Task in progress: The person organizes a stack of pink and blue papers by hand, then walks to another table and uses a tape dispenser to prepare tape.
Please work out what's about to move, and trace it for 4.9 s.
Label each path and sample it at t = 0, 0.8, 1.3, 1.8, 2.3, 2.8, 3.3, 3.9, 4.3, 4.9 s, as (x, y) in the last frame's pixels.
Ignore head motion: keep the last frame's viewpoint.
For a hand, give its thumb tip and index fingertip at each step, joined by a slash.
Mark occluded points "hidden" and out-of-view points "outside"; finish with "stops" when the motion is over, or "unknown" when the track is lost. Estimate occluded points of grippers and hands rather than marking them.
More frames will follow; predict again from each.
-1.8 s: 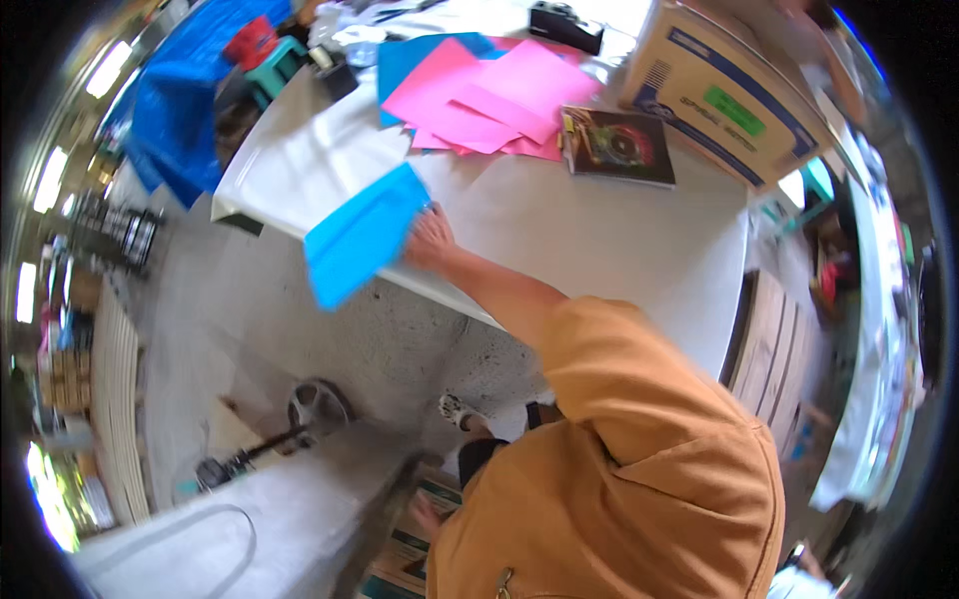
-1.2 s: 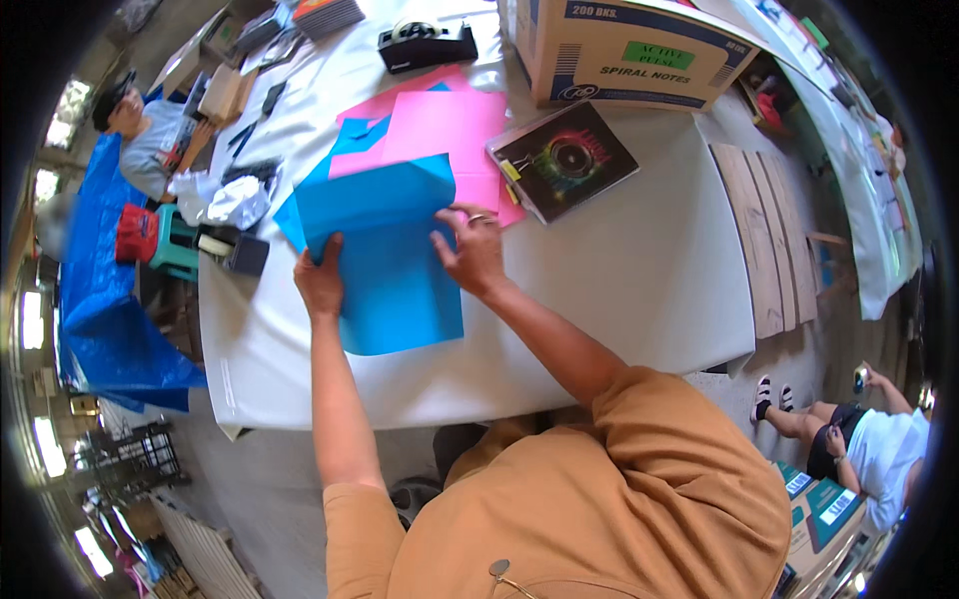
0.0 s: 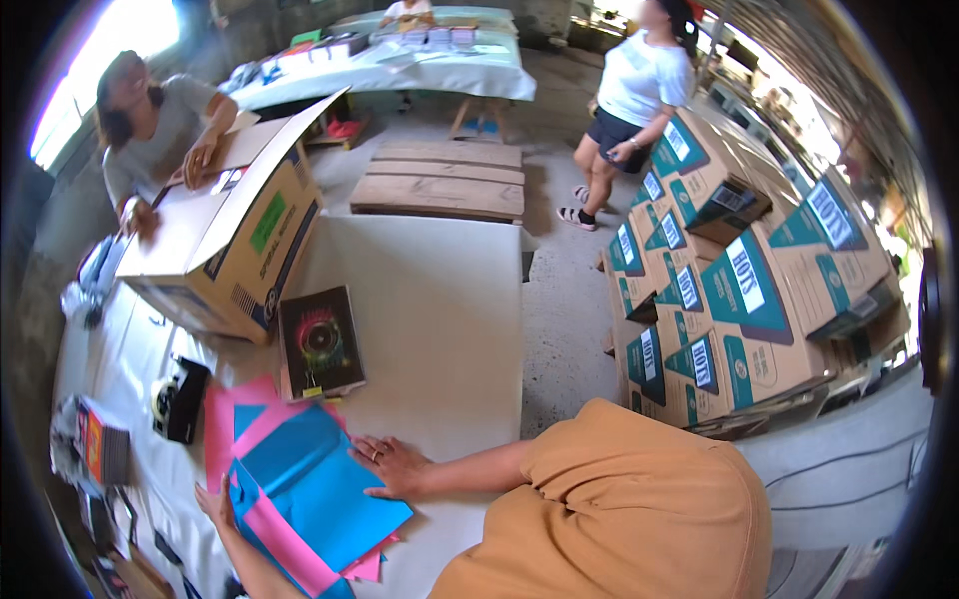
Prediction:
stack of pink and blue papers: (292, 487) (368, 554) (342, 532) (346, 545) (398, 524) (410, 519) (405, 517) (406, 510) (408, 516) (408, 508)
blue paper sheet: (322, 487) (350, 517) (355, 516) (364, 530) (421, 505) (432, 498) (427, 498) (427, 496) (417, 502) (427, 487)
left hand: (226, 475)/(194, 478) (333, 569)/(342, 568) (365, 584)/(342, 578) (380, 595)/(362, 591) (424, 569)/(403, 562) (421, 564)/(404, 558) (393, 571)/(387, 575) (405, 562)/(389, 568) (391, 571)/(396, 576) (440, 564)/(390, 559)
right hand: (368, 490)/(355, 446) (398, 499)/(364, 460) (394, 455)/(373, 410) (375, 467)/(334, 451) (410, 438)/(385, 441) (419, 463)/(400, 453) (402, 464)/(391, 452) (406, 460)/(395, 454) stops

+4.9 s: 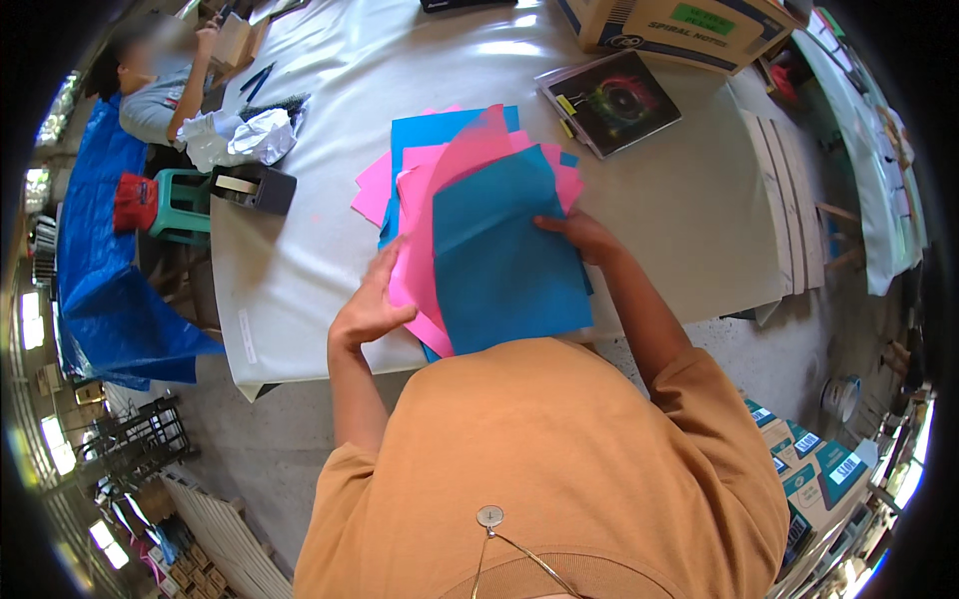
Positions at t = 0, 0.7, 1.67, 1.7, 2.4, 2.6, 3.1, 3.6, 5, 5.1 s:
stack of pink and blue papers: (487, 237) (480, 239) (485, 235) (486, 233) (484, 234) (473, 228) (472, 274) (479, 218) (494, 221) (490, 221)
blue paper sheet: (435, 132) (435, 132) (415, 136) (418, 133) (408, 148) (385, 149) (540, 217) (396, 135) (436, 126) (427, 129)
left hand: (423, 293)/(408, 238) (450, 246)/(449, 240) (403, 139)/(402, 137) (404, 132)/(404, 130) (357, 171)/(327, 170) (393, 233)/(359, 227) (355, 270)/(338, 249) (401, 253)/(396, 230) (362, 173)/(408, 171) (375, 169)/(401, 171)
right hand: (535, 219)/(532, 213) (538, 218)/(542, 206) (531, 220)/(538, 204) (533, 220)/(539, 204) (531, 219)/(536, 202) (521, 220)/(525, 202) (552, 214)/(551, 185) (575, 203)/(566, 177) (572, 196)/(569, 174) (570, 196)/(564, 173)

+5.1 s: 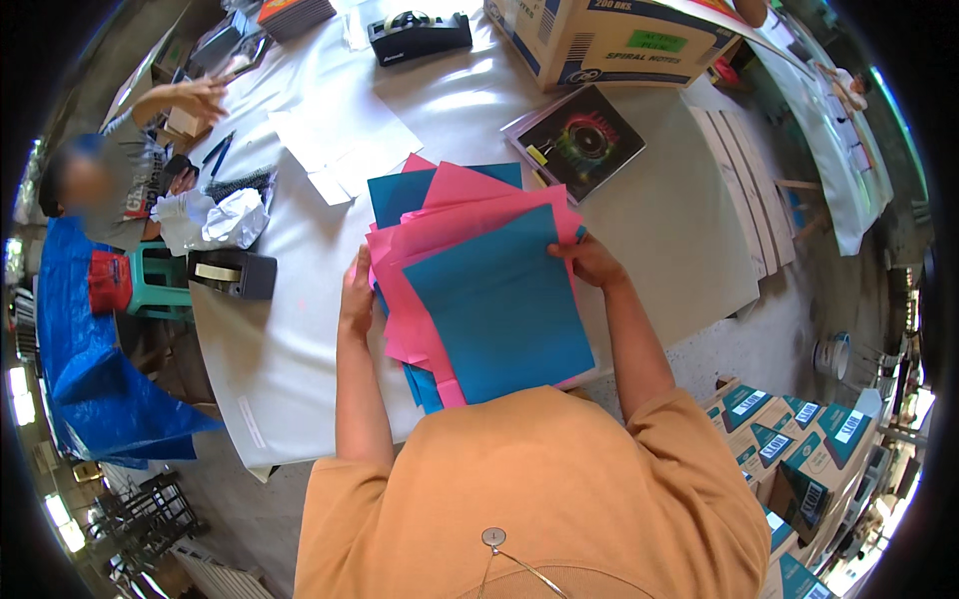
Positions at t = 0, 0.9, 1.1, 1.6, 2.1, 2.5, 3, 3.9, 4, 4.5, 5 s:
stack of pink and blue papers: (479, 285) (473, 289) (471, 286) (464, 301) (466, 293) (464, 303) stops
white paper sheet: (345, 142) (345, 142) (345, 142) (387, 205) (433, 154) (431, 153) (431, 149) (377, 154) (443, 242) (456, 318) (456, 318)
blue paper sheet: (402, 195) (375, 213) (410, 192) (494, 197) (435, 186) (398, 202) (432, 201) (470, 174) (473, 172) (497, 156) (463, 293)
left hand: (358, 245)/(382, 241) (340, 261)/(346, 260) (371, 222)/(372, 219) (357, 216)/(348, 204) (298, 172)/(291, 171) (380, 172)/(373, 118) (397, 190)/(432, 144) (324, 123)/(350, 140) (389, 198)/(383, 204) (380, 304)/(337, 310) (375, 294)/(368, 295)
right hand: (551, 246)/(542, 223) (543, 234)/(539, 213) (519, 231)/(512, 209) (510, 231)/(512, 210) (513, 188)/(515, 191) (484, 178)/(490, 178) (480, 178)/(487, 179) (468, 179)/(463, 181) (474, 163)/(469, 165) (536, 94)/(516, 85) (512, 225)/(548, 194)

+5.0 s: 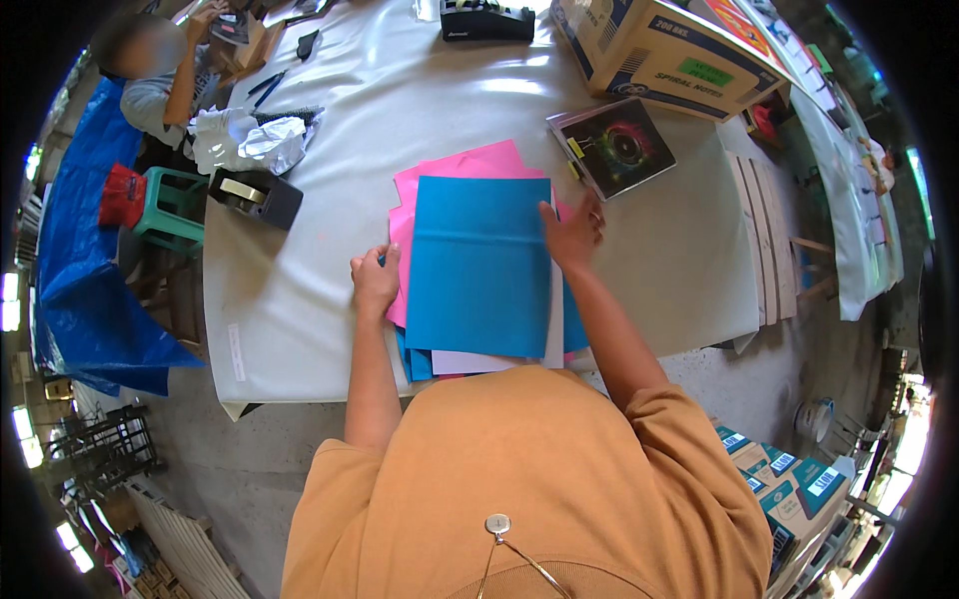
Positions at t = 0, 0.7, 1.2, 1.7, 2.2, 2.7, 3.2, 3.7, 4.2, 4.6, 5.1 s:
stack of pink and blue papers: (477, 270) (494, 263) (499, 258) (510, 234) (507, 267) (512, 272) (492, 299) (485, 266) (481, 267) (499, 276) (523, 306)
white paper sheet: (494, 361) (554, 338) (567, 326) (595, 299) (603, 273) (611, 288) (569, 338) (548, 245) (551, 253) (558, 256) (620, 347)
blue paper sheet: (479, 267) (506, 248) (515, 243) (512, 241) (503, 299) (494, 317) (483, 367) (452, 277) (474, 284) (486, 286) (501, 334)
left hand: (395, 246)/(386, 248) (439, 227)/(427, 220) (473, 249)/(441, 225) (436, 287)/(431, 255) (439, 303)/(418, 267) (405, 286)/(411, 297) (339, 279)/(337, 278) (340, 208)/(328, 172) (435, 264)/(380, 237) (446, 253)/(433, 244) (393, 281)/(369, 242)
right hand: (543, 208)/(582, 188) (559, 275)/(569, 269) (561, 274)/(567, 260) (592, 282)/(597, 245) (583, 282)/(592, 254) (588, 306)/(593, 281) (585, 331)/(576, 282) (569, 242)/(554, 239) (540, 276)/(571, 254) (547, 289)/(568, 268) (605, 316)/(626, 269)

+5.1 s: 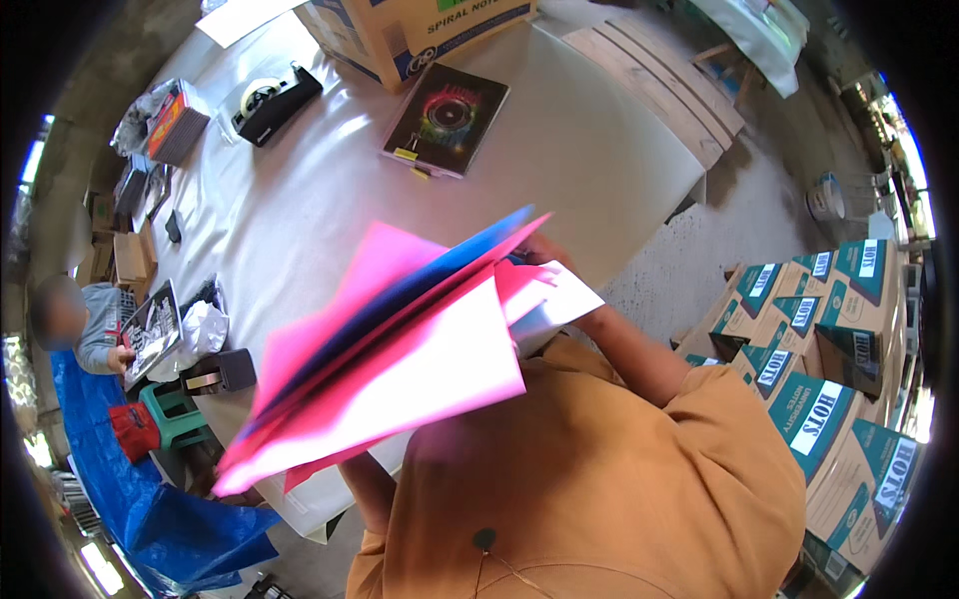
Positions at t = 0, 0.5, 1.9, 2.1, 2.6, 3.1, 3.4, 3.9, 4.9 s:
stack of pink and blue papers: (412, 352) (452, 382) (461, 395) (464, 396) (456, 397) (376, 341) (396, 269) (408, 287) (412, 288)
white paper sheet: (562, 297) (547, 341) (553, 403) (556, 398) (567, 399) (448, 430) (480, 224) (461, 243) (454, 220)
blue paper sheet: (447, 363) (487, 418) (507, 471) (512, 466) (492, 474) (432, 363) (399, 296) (399, 293) (448, 354)
blue paper sheet: (420, 292) (461, 312) (520, 312) (520, 335) (483, 265) (401, 198) (471, 136) (523, 84) (371, 283)
left hand: (335, 384)/(299, 367) (358, 424)/(351, 402) (396, 466)/(394, 449) (398, 467)/(394, 448) (384, 465)/(378, 437) (317, 416)/(307, 395) (332, 338)/(323, 320) (354, 308)/(348, 301) (368, 310)/(364, 305)
right hand: (501, 300)/(488, 245) (515, 355)/(491, 241) (537, 295)/(532, 280) (540, 307)/(530, 300) (538, 245)/(514, 243) (519, 143)/(485, 101) (465, 136)/(431, 103) (646, 44)/(641, 52) (433, 298)/(423, 259)

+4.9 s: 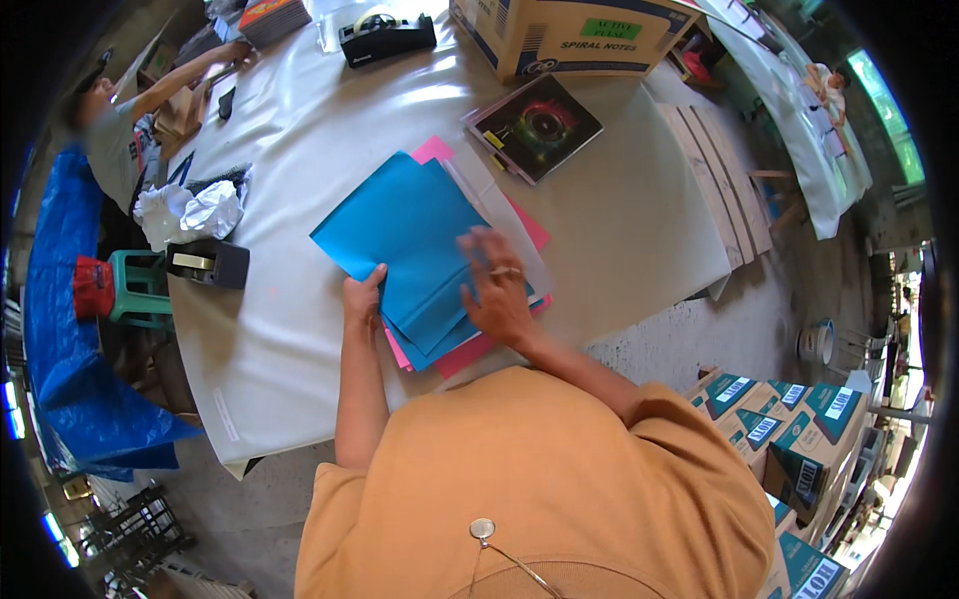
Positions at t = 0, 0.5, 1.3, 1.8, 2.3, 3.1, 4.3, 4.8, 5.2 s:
stack of pink and blue papers: (435, 262) (424, 262) (427, 214) (441, 300) (443, 317) (459, 309) (455, 305) (465, 286) (470, 287)
white paper sheet: (502, 217) (486, 195) (556, 168) hidden hidden hidden hidden hidden hidden
blue paper sheet: (405, 240) (400, 246) (404, 249) (449, 343) (462, 354) (457, 323) (459, 327) (475, 311) (484, 311)
left hand: (385, 265)/(381, 259) (377, 266)/(371, 260) (359, 294)/(340, 271) (388, 354)/(361, 318) (403, 372)/(382, 339) (373, 326)/(363, 310) (347, 331)/(341, 320) (385, 329)/(361, 307) (382, 340)/(363, 315)
right hand: (463, 278)/(472, 237) (484, 295)/(473, 278) (521, 230)/(519, 174) (508, 317)/(504, 270) (505, 339)/(504, 299) (542, 283)/(538, 281) (561, 344)/(519, 263) (538, 323)/(565, 236) (543, 328)/(582, 234)

